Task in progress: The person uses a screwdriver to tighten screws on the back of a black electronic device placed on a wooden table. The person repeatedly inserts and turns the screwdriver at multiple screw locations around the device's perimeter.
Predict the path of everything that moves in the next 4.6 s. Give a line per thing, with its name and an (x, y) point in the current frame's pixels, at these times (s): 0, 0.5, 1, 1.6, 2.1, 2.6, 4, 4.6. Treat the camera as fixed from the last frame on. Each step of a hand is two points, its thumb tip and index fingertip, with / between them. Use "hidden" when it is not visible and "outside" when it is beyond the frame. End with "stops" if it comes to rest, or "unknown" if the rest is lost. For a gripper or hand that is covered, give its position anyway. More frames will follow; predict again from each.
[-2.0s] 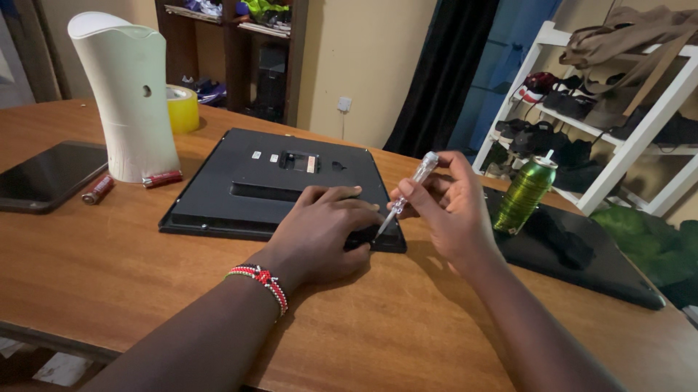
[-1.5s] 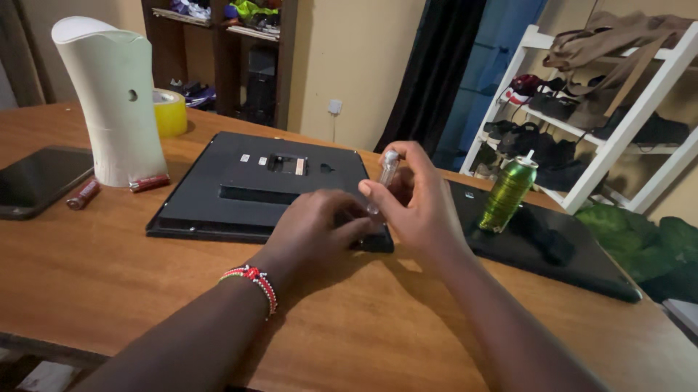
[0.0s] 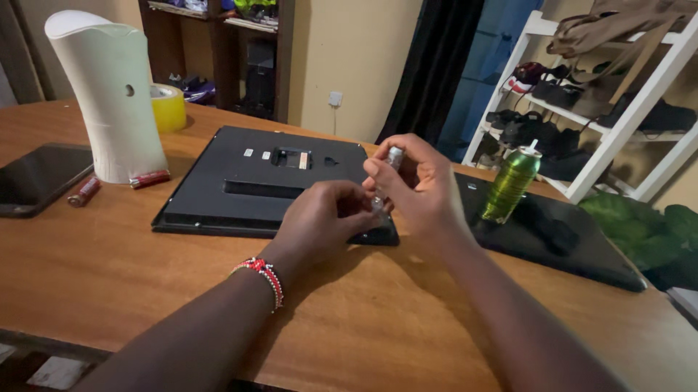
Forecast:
left hand: (381, 236)/(371, 221) (377, 224)/(366, 215) (376, 229)/(367, 219) (377, 232)/(369, 216) (377, 222)/(367, 222) (388, 222)/(371, 226) (383, 218)/(370, 222) (384, 241)/(370, 221)
right hand: (373, 166)/(376, 163) (381, 164)/(382, 143) (374, 160)/(389, 141) (383, 160)/(391, 149) (381, 160)/(383, 144) (394, 161)/(392, 139) (365, 163)/(372, 159) (373, 178)/(376, 146)

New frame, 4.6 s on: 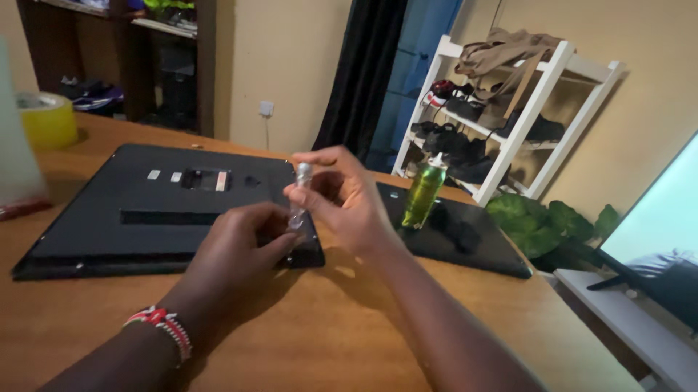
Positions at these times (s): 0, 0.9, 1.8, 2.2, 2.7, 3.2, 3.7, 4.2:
left hand: (309, 254)/(295, 235) (301, 247)/(287, 241) (300, 245)/(287, 243) (297, 246)/(288, 240) (296, 246)/(290, 242) (297, 247)/(290, 241) (297, 241)/(294, 238) (304, 244)/(292, 232)
right hand: (294, 193)/(297, 161) (293, 188)/(306, 169) (293, 188)/(321, 184) (304, 186)/(301, 174) (301, 185)/(309, 180) (300, 187)/(303, 177) (302, 186)/(289, 166) (308, 183)/(300, 166)

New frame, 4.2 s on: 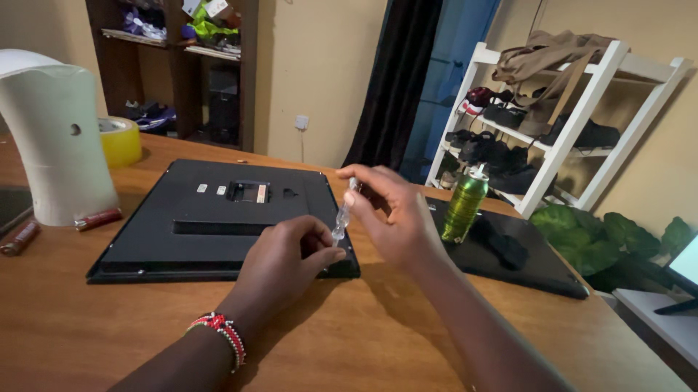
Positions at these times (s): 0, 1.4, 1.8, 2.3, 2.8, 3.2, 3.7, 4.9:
left hand: (343, 254)/(331, 242) (344, 253)/(340, 251) (341, 254)/(324, 252) (338, 251)/(336, 245) (336, 247)/(337, 249) (339, 257)/(324, 253) (328, 252)/(335, 244) (310, 261)/(327, 248)
right hand: (347, 195)/(340, 178) (349, 193)/(337, 169) (340, 198)/(334, 172) (346, 191)/(347, 162) (347, 196)/(341, 159) (344, 199)/(333, 177) (360, 192)/(353, 172) (365, 193)/(350, 177)

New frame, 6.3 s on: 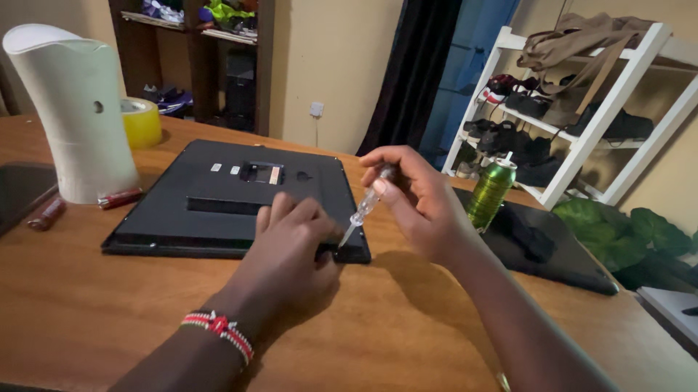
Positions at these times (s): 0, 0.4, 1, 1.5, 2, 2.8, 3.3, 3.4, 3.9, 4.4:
left hand: (323, 262)/(339, 242) (327, 258)/(323, 257) (337, 261)/(345, 240) (340, 272)/(351, 249) (361, 240)/(353, 235) (360, 239)/(362, 240) (360, 239)/(363, 241) (360, 240)/(362, 242) (372, 250)/(362, 235) (362, 244)/(356, 239)
right hand: (378, 183)/(366, 164) (378, 183)/(368, 163) (366, 199)/(367, 193) (343, 196)/(354, 190) (353, 175)/(375, 184) (353, 195)/(379, 193) (354, 190)/(381, 196) (355, 191)/(382, 197) (357, 207)/(387, 200) (351, 182)/(367, 187)

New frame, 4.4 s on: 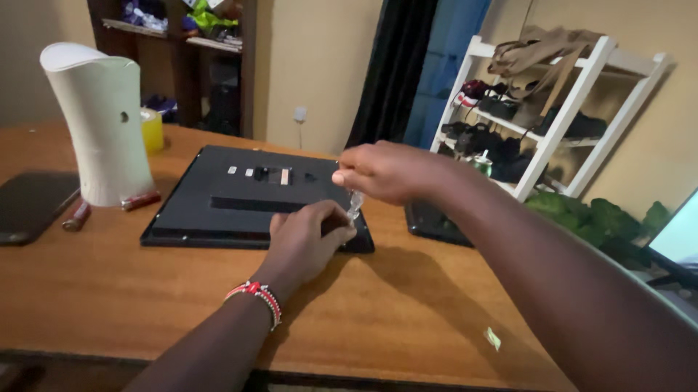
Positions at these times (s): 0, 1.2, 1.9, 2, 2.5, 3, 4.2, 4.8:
clear-handled screwdriver: (356, 200) (362, 202) (361, 202) (361, 202) (360, 205) (359, 205) (345, 202) (376, 187)
left hand: (353, 232)/(347, 229) (353, 234)/(347, 231) (351, 234)/(347, 230) (352, 235)/(347, 231) (352, 237)/(349, 234) (354, 235)/(352, 229) (346, 236)/(339, 231) (350, 255)/(341, 243)
right hand: (341, 178)/(355, 183) (357, 182)/(366, 187) (350, 197)/(353, 190) (353, 179)/(367, 186) (351, 198)/(354, 193) (348, 194)/(358, 190) (340, 200)/(346, 185) (382, 149)/(382, 172)

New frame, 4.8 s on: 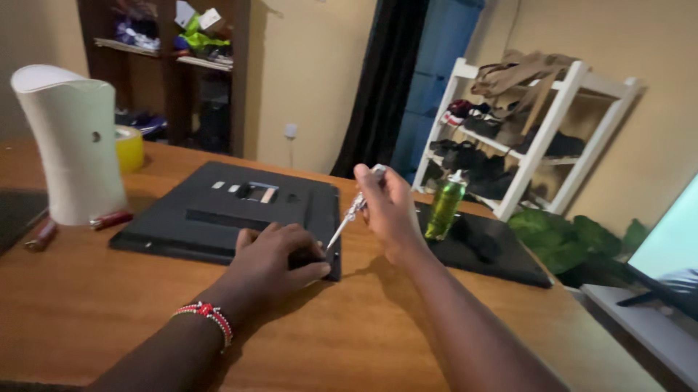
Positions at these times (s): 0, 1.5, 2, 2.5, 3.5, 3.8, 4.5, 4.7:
clear-handled screwdriver: (356, 207) (348, 219) (347, 220) (338, 221) (330, 221) (331, 218) (329, 219) (324, 215)
left hand: (328, 277)/(320, 264) (305, 276)/(311, 249) (309, 272)/(313, 245) (308, 272)/(312, 248) (328, 248)/(318, 240) (326, 249)/(323, 241) (325, 238)/(323, 227) (320, 244)/(317, 231)
right hand: (361, 169)/(362, 191) (351, 188)/(354, 202) (347, 191)/(353, 204) (330, 197)/(348, 210) (316, 190)/(318, 195) (326, 208)/(319, 197) (324, 192)/(324, 172) (323, 192)/(327, 179)

